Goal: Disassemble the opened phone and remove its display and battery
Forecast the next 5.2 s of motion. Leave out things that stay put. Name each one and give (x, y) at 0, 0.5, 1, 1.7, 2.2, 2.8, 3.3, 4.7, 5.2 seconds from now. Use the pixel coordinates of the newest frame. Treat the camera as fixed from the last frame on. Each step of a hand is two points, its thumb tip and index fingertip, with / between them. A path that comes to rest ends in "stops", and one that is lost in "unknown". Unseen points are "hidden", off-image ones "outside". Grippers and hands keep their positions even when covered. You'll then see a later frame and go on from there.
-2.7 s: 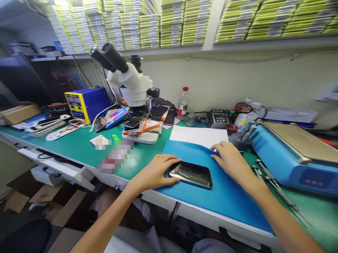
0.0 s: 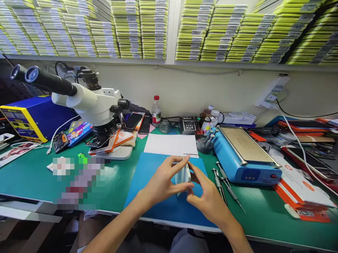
smartphone with black screen: (183, 177) (180, 179) (181, 177) (183, 175) (181, 174) (177, 173) (180, 174) (160, 186) (165, 188)
left hand: (192, 186)/(191, 154) (189, 188)/(187, 156) (188, 192)/(183, 155) (189, 193)/(186, 159) (191, 193)/(185, 156) (188, 194)/(181, 153) (187, 192)/(183, 158) (148, 192)/(150, 168) (155, 192)/(161, 176)
right hand: (190, 188)/(185, 161) (186, 188)/(182, 160) (193, 178)/(184, 163) (186, 159)/(185, 163) (184, 155)/(184, 159) (182, 160)/(180, 155) (184, 166)/(179, 160) (200, 205)/(191, 195) (234, 222)/(228, 210)

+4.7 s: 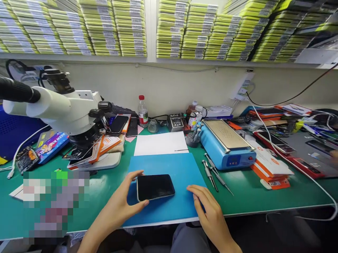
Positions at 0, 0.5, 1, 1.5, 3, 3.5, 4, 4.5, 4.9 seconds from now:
smartphone with black screen: (155, 187) (160, 188) (160, 189) (159, 186) (154, 184) (155, 185) (157, 185) (156, 187) (159, 166)
thin metal pry blade: hidden (266, 195) (264, 194) (255, 183) (141, 172) (141, 174) (144, 173) (178, 167) (180, 167)
left hand: (144, 197)/(143, 171) (151, 194)/(154, 177) (153, 197)/(154, 178) (155, 197)/(149, 169) (150, 196)/(140, 163) (150, 195)/(141, 163) (150, 197)/(143, 165) (146, 198)/(148, 175) (151, 157)/(159, 149)
right hand: (195, 197)/(186, 190) (225, 205)/(219, 196) (264, 191)/(264, 193) (239, 178)/(241, 178) (149, 170)/(146, 173) (148, 171)/(146, 175) (144, 171)/(145, 167) (180, 165)/(177, 164) (182, 166)/(178, 164)

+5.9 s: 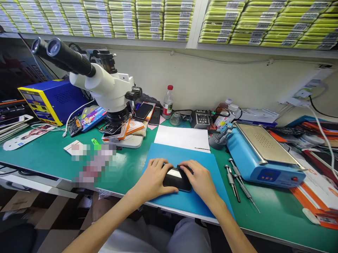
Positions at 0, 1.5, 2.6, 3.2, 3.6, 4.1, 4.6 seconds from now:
smartphone with black screen: (174, 179) (173, 178) (174, 179) (175, 178) (175, 178) (181, 189) (180, 180)
thin metal pry blade: (180, 167) (178, 166) (196, 163) (196, 166) (196, 166) (197, 169) (199, 169)
left hand: (178, 192)/(174, 167) (178, 191)/(173, 166) (180, 190)/(180, 166) (184, 190)/(183, 170) (182, 190)/(184, 169) (176, 193)/(196, 180) (198, 197)/(184, 163)
right hand: (183, 165)/(180, 167) (181, 165)/(178, 168) (196, 162)/(192, 161) (198, 166)/(193, 164) (199, 166)/(194, 164) (200, 170)/(193, 161) (202, 170)/(193, 161)

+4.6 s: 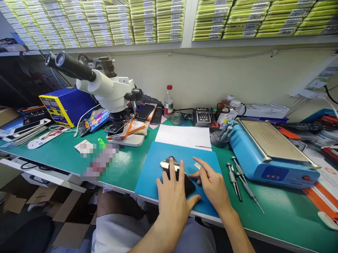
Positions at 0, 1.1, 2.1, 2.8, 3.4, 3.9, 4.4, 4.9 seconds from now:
smartphone with black screen: (178, 177) (172, 176) (172, 175) (172, 171) stops
thin metal pry blade: (197, 166) (188, 165) hidden (197, 166) stops
left hand: (196, 194)/(182, 160) (160, 184)/(166, 165) (159, 157)/(157, 164) (159, 160)/(161, 153) (159, 162)/(161, 148) stops
right hand: (200, 167)/(192, 158) (187, 170)/(185, 157) (200, 161)/(198, 154) (182, 187)/(173, 181) (173, 185)/(169, 174) (175, 190)/(170, 181) (162, 189)/(158, 177) (162, 186)/(158, 176)

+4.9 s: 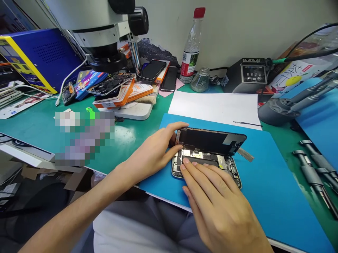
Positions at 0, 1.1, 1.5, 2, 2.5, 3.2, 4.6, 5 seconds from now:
left hand: (179, 145)/(187, 125) (178, 146)/(187, 125) (179, 147)/(186, 125) (179, 150)/(186, 152) (187, 169)/(188, 159) (184, 175)/(186, 159) (189, 160)/(186, 159) (190, 158)/(185, 159)
right hand: (189, 186)/(181, 169) (235, 193)/(217, 177) (229, 182)/(218, 168) (234, 193)/(211, 174) (245, 186)/(228, 169) (245, 188)/(225, 174) (244, 184)/(235, 171) (240, 184)/(231, 166)

